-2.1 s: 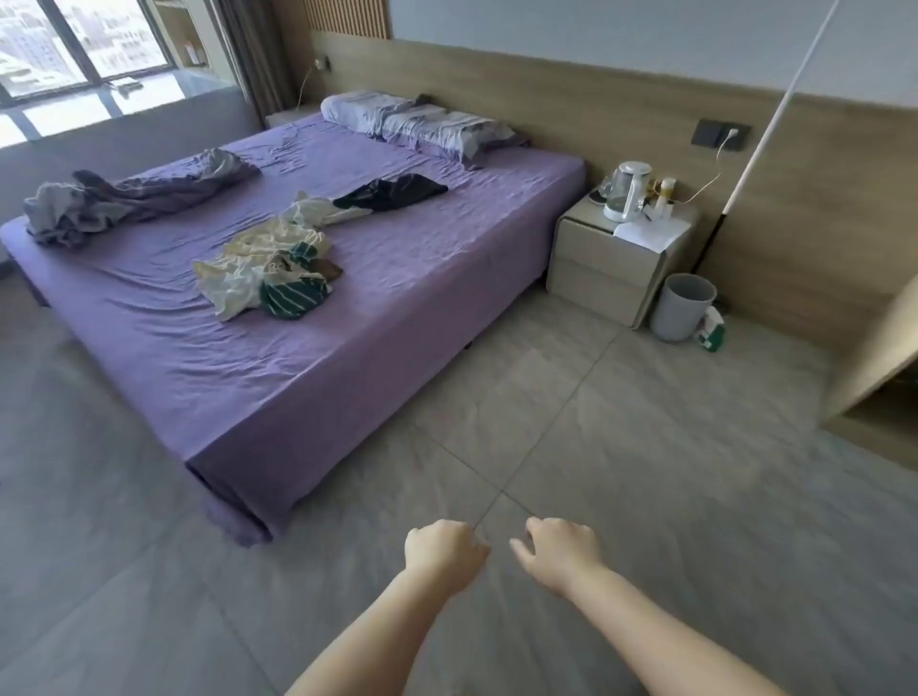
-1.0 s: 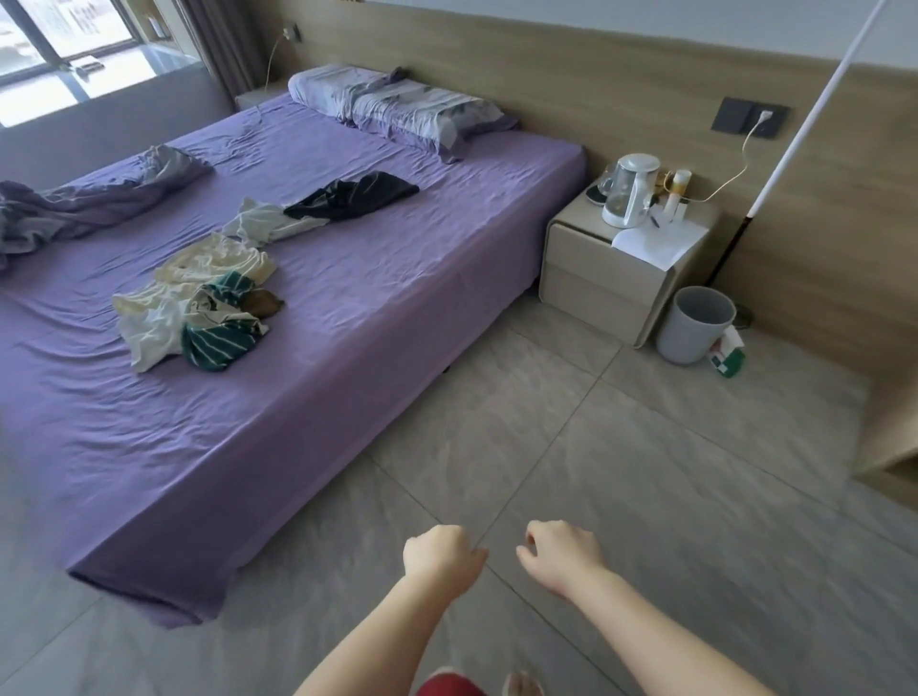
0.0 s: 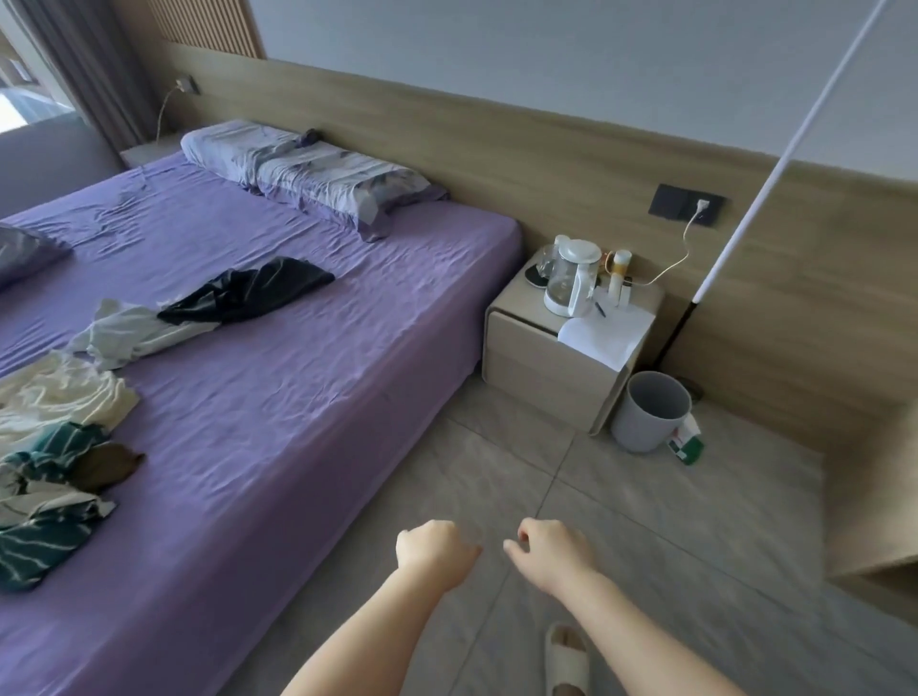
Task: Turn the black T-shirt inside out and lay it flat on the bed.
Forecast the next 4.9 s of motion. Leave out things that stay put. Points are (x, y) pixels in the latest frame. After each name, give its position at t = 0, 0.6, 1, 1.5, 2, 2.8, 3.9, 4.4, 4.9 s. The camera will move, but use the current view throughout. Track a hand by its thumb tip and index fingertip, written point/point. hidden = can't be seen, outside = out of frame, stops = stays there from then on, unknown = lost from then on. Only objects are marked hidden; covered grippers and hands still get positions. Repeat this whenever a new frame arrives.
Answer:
left hand: (472, 538)/(450, 554) (500, 398)/(485, 420) (459, 359)/(448, 379) (426, 325)/(413, 342) (406, 291)/(395, 308) (302, 280)/(296, 297) (233, 262)/(225, 275) (211, 283)/(211, 292) (194, 273)/(192, 275)
right hand: (505, 534)/(521, 539) (539, 391)/(550, 394) (495, 344)/(505, 347) (441, 321)/(446, 321) (413, 277)/(419, 277) (325, 266)/(332, 269) (259, 258)/(258, 258) (219, 270)/(213, 265) (212, 255)/(214, 251)

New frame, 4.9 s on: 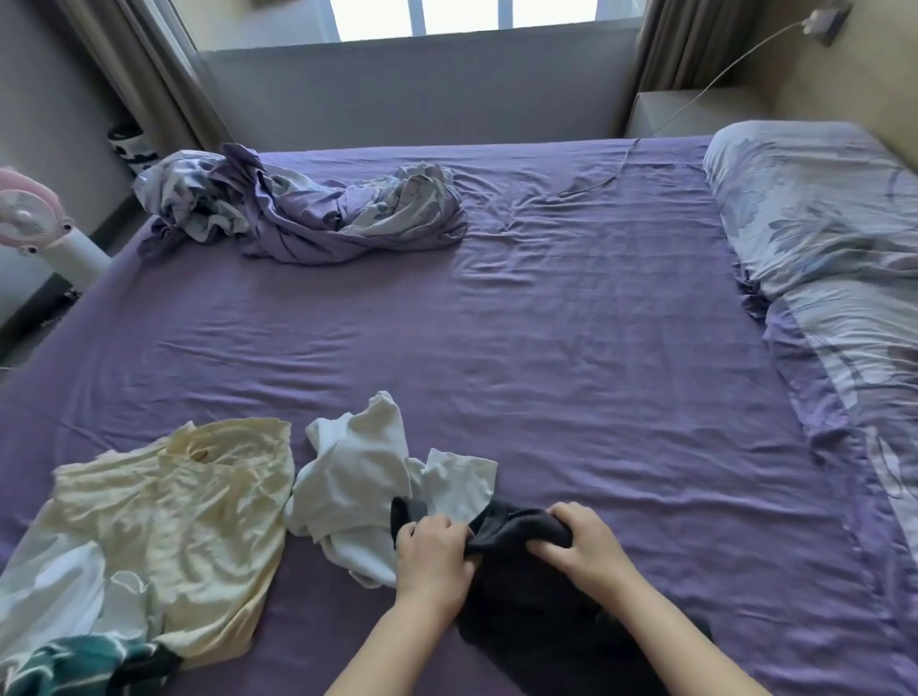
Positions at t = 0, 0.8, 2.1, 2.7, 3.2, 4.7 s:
black T-shirt: (528, 603) outside hidden outside outside hidden

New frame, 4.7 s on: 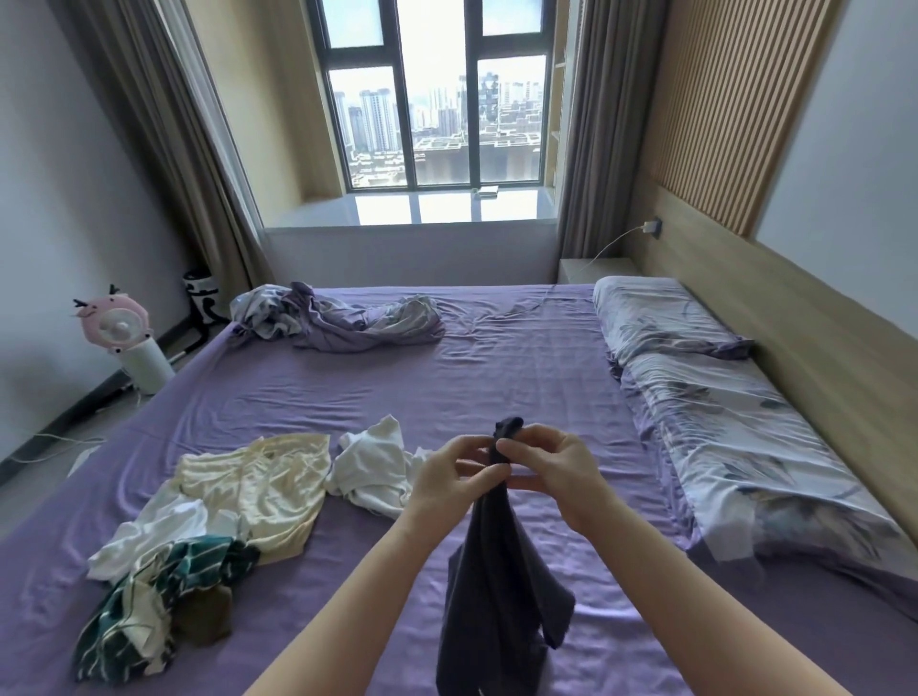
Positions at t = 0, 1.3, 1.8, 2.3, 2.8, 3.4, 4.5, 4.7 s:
black T-shirt: (499, 581) (508, 513) (508, 513) (520, 519) (505, 513) (502, 530) (486, 535) (481, 498)
left hand: (506, 466)/(498, 444) (464, 416)/(451, 384) (472, 394)/(479, 393) (501, 449)/(505, 434) (506, 384)/(515, 387) (491, 435)/(491, 437) (461, 403)/(473, 399) (470, 404)/(485, 399)
right hand: (498, 444)/(499, 445) (506, 421)/(502, 421) (526, 456)/(531, 449) (517, 406)/(517, 409) (522, 464)/(534, 462) (493, 436)/(499, 436) (561, 511)/(559, 487) (517, 475)/(513, 436)

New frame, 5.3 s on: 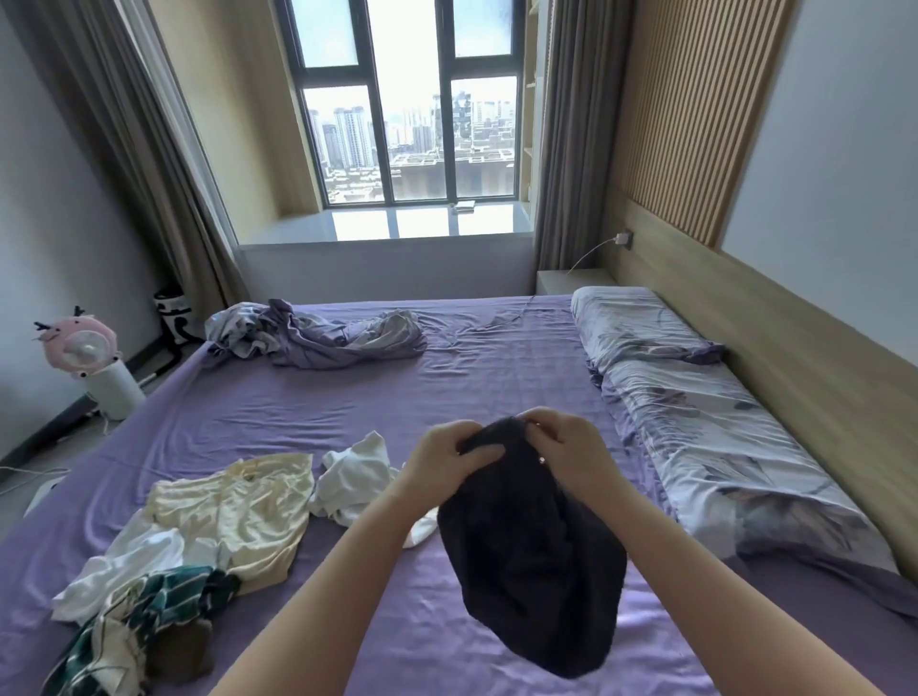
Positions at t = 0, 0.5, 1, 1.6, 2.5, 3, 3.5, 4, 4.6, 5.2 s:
black T-shirt: (534, 552) (511, 526) (502, 519) (507, 540) (466, 544) (480, 531) (466, 518) (451, 507) (484, 506) (455, 513)
left hand: (499, 448)/(490, 455) (497, 433)/(502, 447) (487, 403)/(497, 416) (521, 453)/(489, 430) (479, 411)/(473, 414) (467, 429)/(464, 423) (454, 419)/(453, 413) (435, 397)/(450, 399) (437, 492)/(423, 494) (476, 382)/(474, 378)
right hand: (520, 428)/(505, 427) (529, 423)/(526, 432) (524, 399)/(516, 407) (510, 379)/(507, 392) (494, 397)/(499, 406) (487, 401)/(486, 391) (526, 422)/(520, 418) (503, 402)/(498, 386) (483, 355)/(476, 346) (481, 416)/(481, 398)

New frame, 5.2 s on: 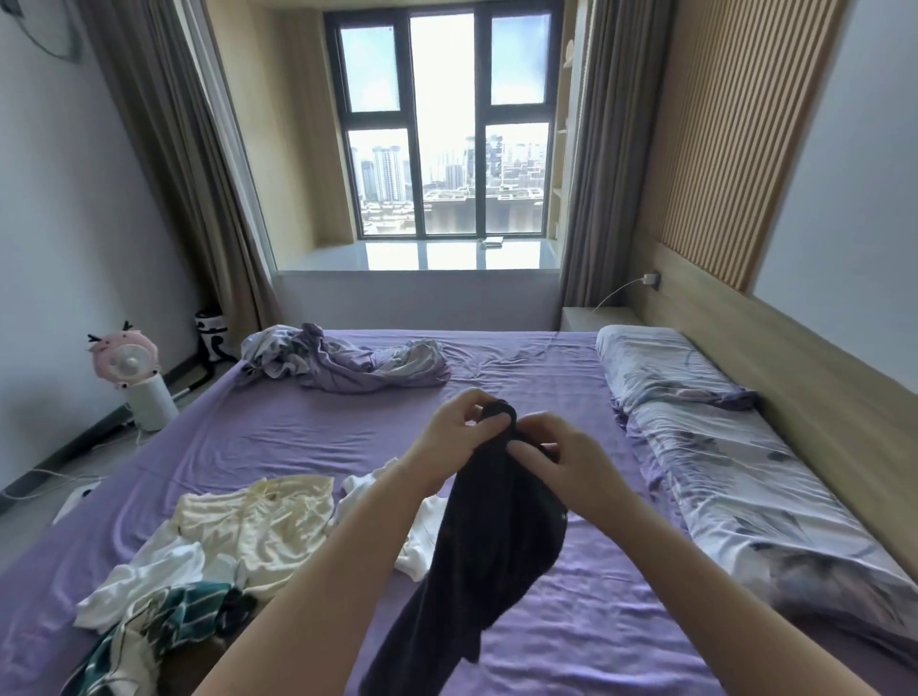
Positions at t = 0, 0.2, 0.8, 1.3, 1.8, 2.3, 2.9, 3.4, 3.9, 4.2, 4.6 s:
black T-shirt: (480, 545) (473, 544) (490, 538) (534, 585) (523, 581) (486, 574) (519, 550) (495, 526) (508, 537) (512, 527) (502, 533)
left hand: (506, 415)/(505, 411) (500, 402)/(500, 397) (467, 393)/(468, 389) (537, 505)/(510, 480) (508, 435)/(512, 438) (486, 459)/(499, 439) (483, 402)/(497, 406) (475, 367)/(477, 383) (518, 449)/(495, 403) (480, 415)/(489, 404) (505, 435)/(496, 442)
right hand: (510, 450)/(510, 432) (504, 475)/(520, 449) (496, 473)/(500, 483) (534, 440)/(527, 458) (511, 495)/(523, 472) (533, 434)/(534, 443) (547, 469)/(529, 441) (526, 446)/(542, 452) (512, 399)/(500, 384) (522, 413)/(519, 400) (526, 401)/(522, 396)

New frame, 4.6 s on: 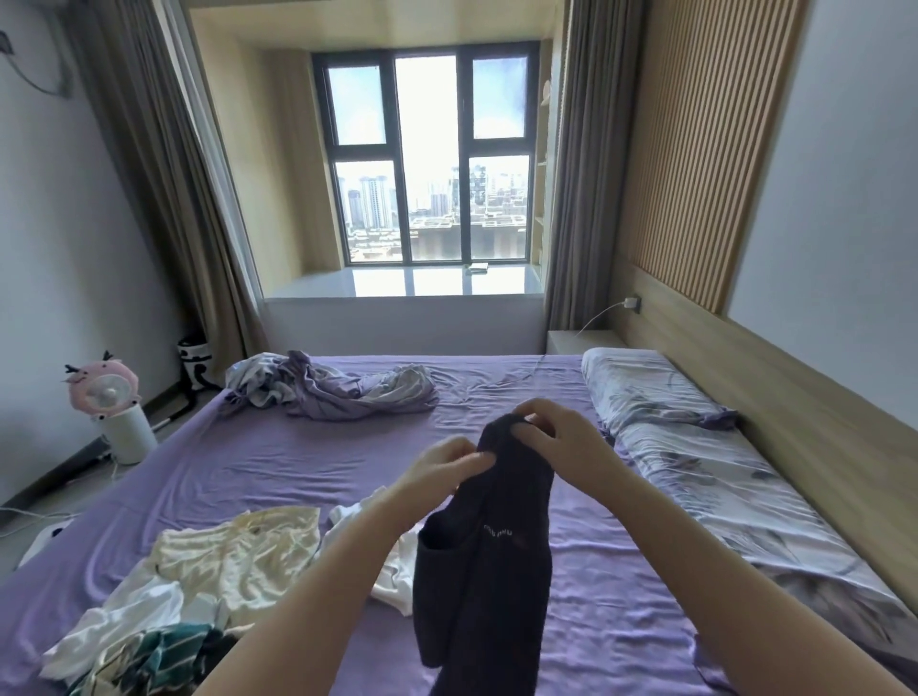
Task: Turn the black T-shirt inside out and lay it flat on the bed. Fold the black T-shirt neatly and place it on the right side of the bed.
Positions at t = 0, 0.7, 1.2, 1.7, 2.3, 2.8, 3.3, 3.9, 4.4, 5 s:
black T-shirt: (491, 560) (527, 591) (519, 590) (476, 678) outside outside outside outside outside outside
left hand: (491, 460)/(483, 468) (460, 512)/(437, 514) (429, 476)/(422, 491) (379, 521)/(360, 510) (326, 654)/(327, 641) (409, 647)/(413, 643) (412, 598)/(416, 604) (476, 681)/(492, 666) (517, 663)/(505, 629) (565, 695)/(554, 657)
right hand: (511, 426)/(507, 421) (594, 458)/(596, 460) (606, 461)/(606, 466) (567, 519)/(565, 508) (535, 675)/(539, 664) (520, 675)/(523, 675) (528, 598)/(532, 603) (515, 635)/(530, 606) (539, 652)/(542, 644) outside/(576, 695)

